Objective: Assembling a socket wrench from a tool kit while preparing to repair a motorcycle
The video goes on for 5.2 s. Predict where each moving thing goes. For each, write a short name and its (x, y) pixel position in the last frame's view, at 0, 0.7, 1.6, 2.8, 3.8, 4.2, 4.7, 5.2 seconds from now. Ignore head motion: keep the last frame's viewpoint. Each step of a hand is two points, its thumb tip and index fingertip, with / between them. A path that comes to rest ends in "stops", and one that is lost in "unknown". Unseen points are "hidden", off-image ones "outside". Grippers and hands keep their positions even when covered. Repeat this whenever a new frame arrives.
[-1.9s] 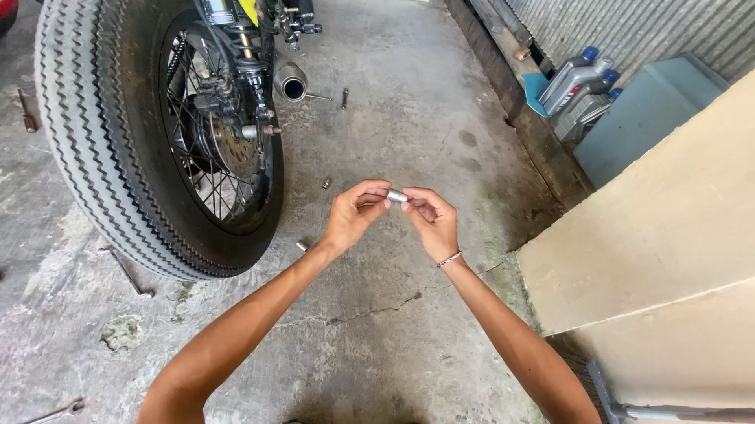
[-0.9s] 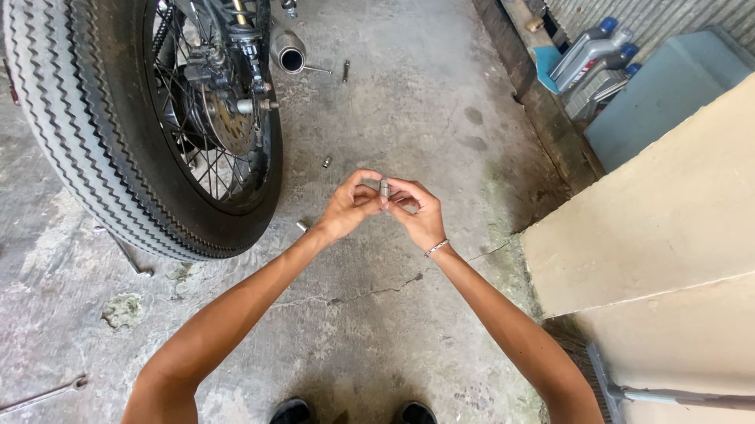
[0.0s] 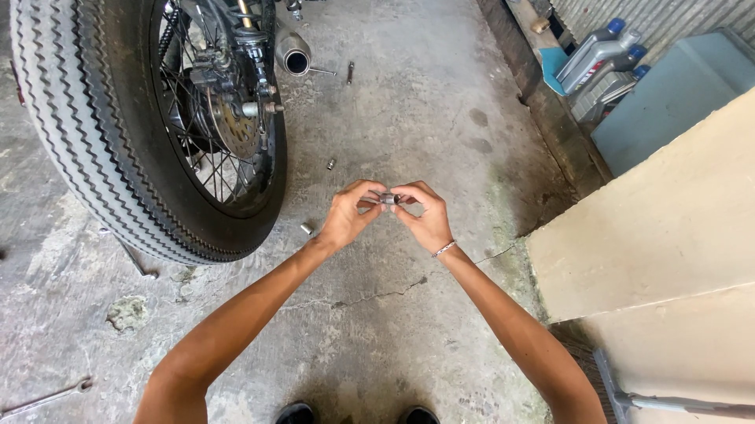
chrome socket: (388, 199) (388, 203) (387, 205) (342, 97) hidden hidden outside outside
left hand: (383, 206)/(384, 190) (382, 212)/(384, 196) (387, 217)/(387, 194) (322, 119)/(330, 61) unknown
right hand: (393, 207)/(392, 191) (387, 211)/(388, 195) (395, 203)/(393, 193) (353, 128)/(357, 110) unknown

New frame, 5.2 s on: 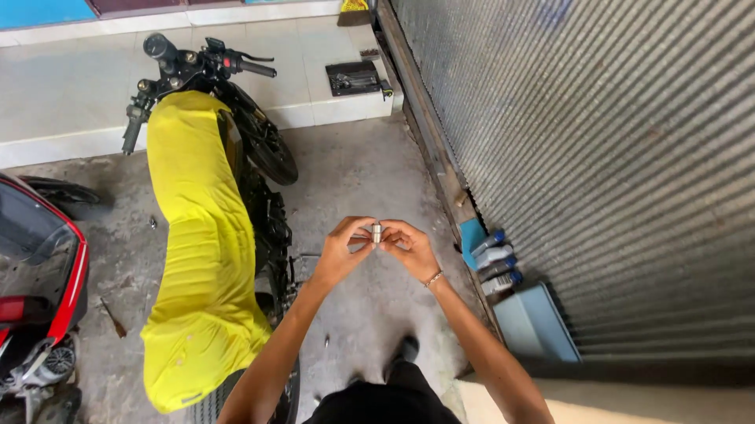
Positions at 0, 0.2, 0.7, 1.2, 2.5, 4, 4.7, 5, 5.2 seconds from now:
chrome socket: (376, 233) (372, 196) (379, 111) (373, 53) outside outside outside outside outside
gray cloth with yellow and black trim: (386, 88) (386, 88) (386, 88) (386, 88) (386, 88) (386, 88) (411, 44) outside (409, 5)
left hand: (373, 245)/(373, 222) (369, 207)/(371, 184) (377, 120)/(376, 99) (371, 58)/(370, 37) outside outside outside outside outside
right hand: (382, 246)/(379, 225) (377, 209)/(375, 189) (385, 123)/(380, 107) (380, 66)/(377, 52) outside outside (405, 19)/(403, 13) outside outside

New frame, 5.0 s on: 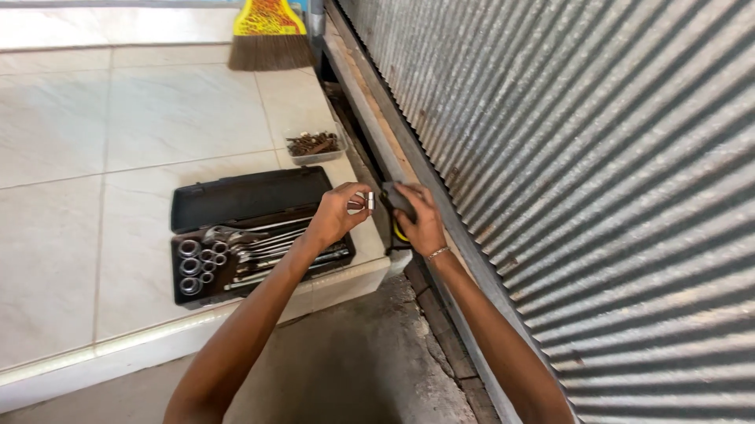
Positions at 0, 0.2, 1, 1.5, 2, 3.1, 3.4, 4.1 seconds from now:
chrome socket: (370, 200) (372, 201) (390, 202) (391, 201) (396, 195) (388, 193) stops
gray cloth with yellow and black trim: (399, 212) (384, 227) (416, 208) (411, 211) (409, 217) (395, 212) (392, 209) (392, 206)
left hand: (370, 212)/(371, 191) (372, 214)/(374, 188) (390, 215)/(392, 184) (390, 216)/(393, 193) (392, 212)/(399, 186) (385, 208)/(392, 182) (384, 203)/(390, 180) (387, 206)/(387, 186)
right hand: (398, 212)/(398, 185) (384, 214)/(384, 195) (415, 198)/(422, 172) (419, 214)/(410, 196) (414, 213)/(407, 197) (399, 215)/(395, 200) (400, 214)/(396, 195) (402, 206)/(399, 190)

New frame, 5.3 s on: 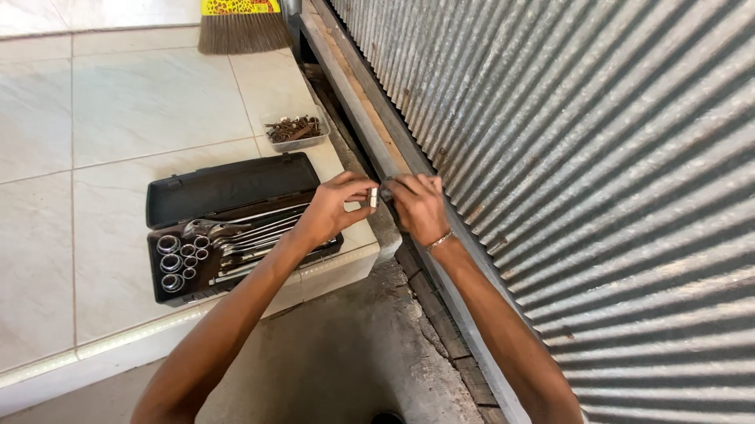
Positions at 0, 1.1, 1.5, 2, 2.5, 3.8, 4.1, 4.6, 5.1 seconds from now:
chrome socket: (374, 198) (367, 187) stops
gray cloth with yellow and black trim: (387, 198) (375, 200) (371, 202) (380, 202) (382, 208) (379, 216) (381, 214) (379, 221) (379, 226)
left hand: (372, 212)/(379, 185) (366, 202)/(373, 172) (363, 201)/(369, 175) (366, 202)/(367, 174) (367, 206)/(367, 178) (363, 203)/(363, 175) stops
right hand: (392, 194)/(386, 184) (380, 196)/(376, 180) (377, 204)/(370, 188) (379, 191)/(373, 175) (381, 192)/(378, 175) (382, 198)/(374, 183) (381, 195)/(376, 177) (381, 205)/(376, 185) (380, 208)/(373, 190)

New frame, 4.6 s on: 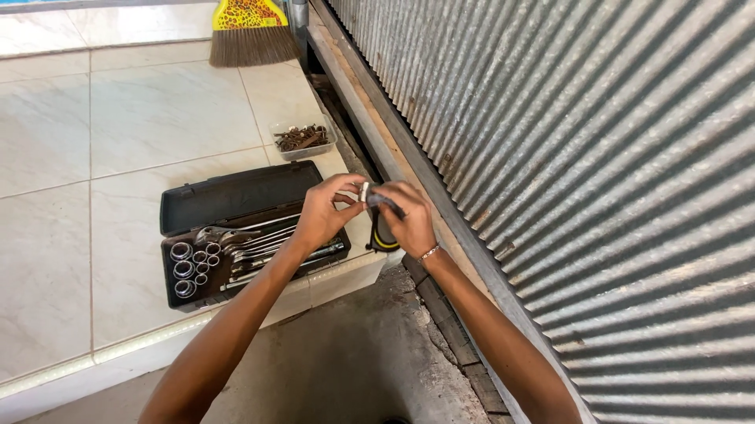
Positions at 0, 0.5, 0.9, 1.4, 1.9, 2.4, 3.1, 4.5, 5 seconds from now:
chrome socket: (363, 192) (364, 187) (365, 192) (363, 190) (356, 199) (361, 202) (356, 195) (352, 206) (355, 205)
gray cloth with yellow and black trim: (381, 220) (381, 225) (380, 218) (379, 220) (365, 212) (379, 225) (378, 229) (370, 223) (371, 224)
left hand: (365, 206)/(366, 179) (362, 202)/(366, 175) (367, 209)/(368, 182) (363, 204)/(363, 179) (360, 217)/(363, 191) (361, 217)/(366, 188) (357, 210)/(356, 183) (358, 219)/(358, 193) (355, 219)/(357, 192)
right hand: (383, 204)/(378, 185) (382, 208)/(375, 190) (384, 199)/(379, 181) (381, 203)/(375, 185) (373, 215)/(363, 201) (376, 209)/(371, 192) (376, 209)/(369, 191) (366, 210)/(359, 190) (372, 207)/(365, 187)

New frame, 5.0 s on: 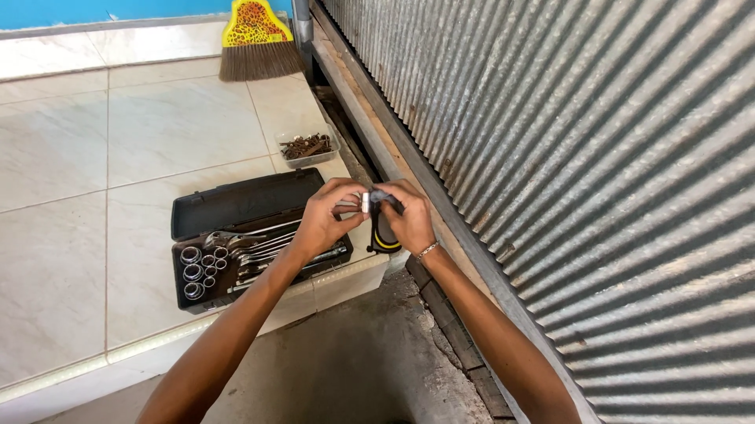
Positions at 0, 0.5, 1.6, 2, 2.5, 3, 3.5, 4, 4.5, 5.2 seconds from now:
gray cloth with yellow and black trim: (382, 221) (381, 223) (382, 219) (380, 218) (374, 205) (373, 222) (373, 226) (380, 222) stops

